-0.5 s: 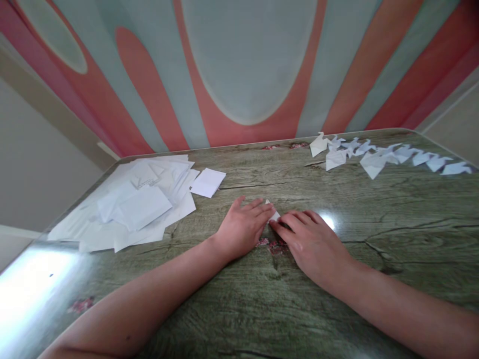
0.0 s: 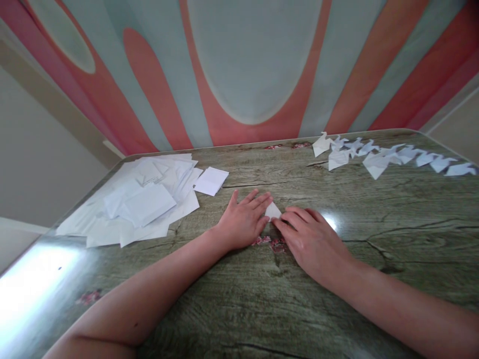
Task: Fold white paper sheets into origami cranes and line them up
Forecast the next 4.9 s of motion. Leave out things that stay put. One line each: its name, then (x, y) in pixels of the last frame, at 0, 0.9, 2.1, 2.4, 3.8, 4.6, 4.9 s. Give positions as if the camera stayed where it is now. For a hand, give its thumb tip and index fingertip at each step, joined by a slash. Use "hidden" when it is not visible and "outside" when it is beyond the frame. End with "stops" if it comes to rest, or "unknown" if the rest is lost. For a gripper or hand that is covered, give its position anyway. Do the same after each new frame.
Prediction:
white origami crane: (272, 211) (272, 212) (276, 225) (274, 221) (273, 230) (274, 235) (274, 235)
left hand: (268, 218)/(276, 200) (254, 201)/(257, 191) (279, 243)/(279, 205) (271, 226)/(274, 211) (279, 227)/(276, 227) (282, 229)/(275, 230) (282, 230)/(276, 231)
right hand: (283, 233)/(273, 223) (300, 207)/(291, 205) (280, 239)/(275, 207) (283, 222)/(279, 209) (284, 218)/(281, 220) (280, 225)/(277, 225) (280, 224)/(279, 226)

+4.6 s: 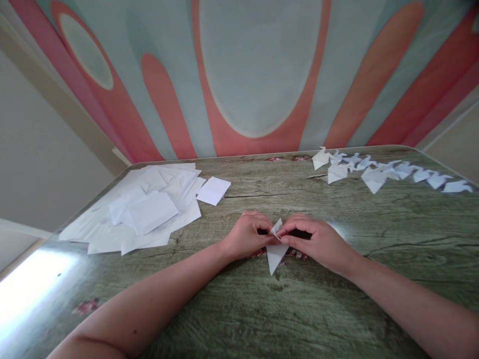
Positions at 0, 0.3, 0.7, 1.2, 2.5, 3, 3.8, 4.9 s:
white origami crane: (275, 247) (276, 247) (276, 247) (273, 247) (269, 243) (269, 243) (269, 244) (275, 222)
left hand: (283, 241)/(276, 243) (283, 243)/(277, 244) (285, 240)/(278, 241) (286, 238)/(282, 239) (280, 228)/(277, 232) stops
right hand: (281, 238)/(279, 237) (282, 237)/(281, 238) (290, 232)/(280, 226) (287, 231)/(286, 233) (284, 232)/(285, 234) (285, 230)/(287, 237) (285, 229)/(286, 236) (289, 234)/(285, 235)

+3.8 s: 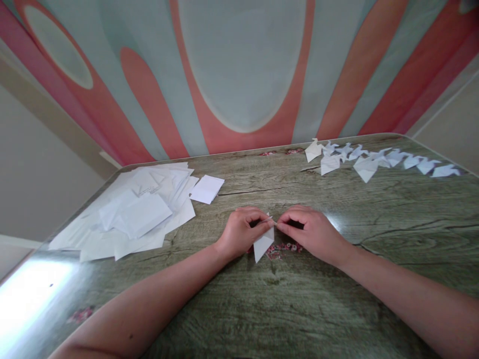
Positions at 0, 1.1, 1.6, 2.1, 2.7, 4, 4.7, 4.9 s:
white origami crane: (263, 239) (269, 217) (276, 224) (279, 223) (273, 223) (278, 230) stops
right hand: (278, 224)/(280, 231) (284, 228)/(279, 230) (284, 233)/(282, 236) (285, 221)/(290, 227) (288, 213)/(281, 215) (291, 225)/(287, 216) (293, 222)/(288, 226) (292, 221)/(288, 224)

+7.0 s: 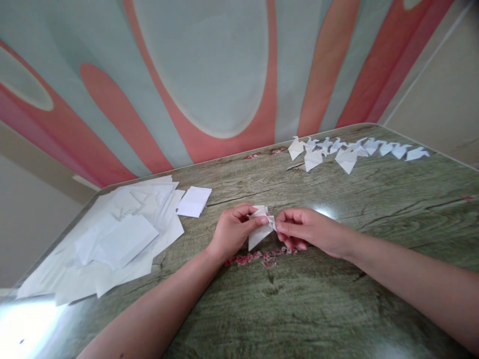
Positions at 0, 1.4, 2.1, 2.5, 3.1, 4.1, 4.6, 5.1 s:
white origami crane: (261, 228) (263, 231) (262, 232) (261, 230) (261, 231) (268, 227) stops
left hand: (270, 219)/(268, 220) (271, 217)/(268, 220) (272, 218)/(267, 222) (269, 214)/(265, 220) (272, 218)/(267, 223) (267, 226)/(267, 217) (268, 226)/(261, 227) (267, 225)/(261, 225)
right hand: (274, 227)/(281, 235) (278, 218)/(279, 226) (274, 226)/(276, 227) (275, 222)/(278, 227) (275, 227)/(279, 229) (278, 217)/(274, 212) (275, 222)/(278, 224) (277, 220)/(281, 224)

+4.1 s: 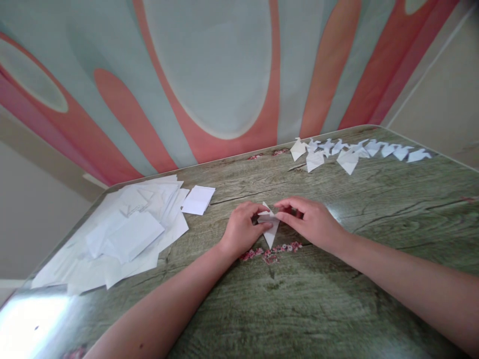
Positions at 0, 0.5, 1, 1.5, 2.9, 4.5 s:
left hand: (269, 224)/(269, 216) (269, 224)/(263, 225) (268, 223)/(262, 223) (270, 218)/(267, 212) (270, 219)/(261, 221) (264, 212)/(265, 214)
right hand: (279, 215)/(275, 210) (276, 221)/(280, 222) (279, 219)/(282, 222) (279, 217)/(278, 216) (274, 216)/(279, 219) unknown

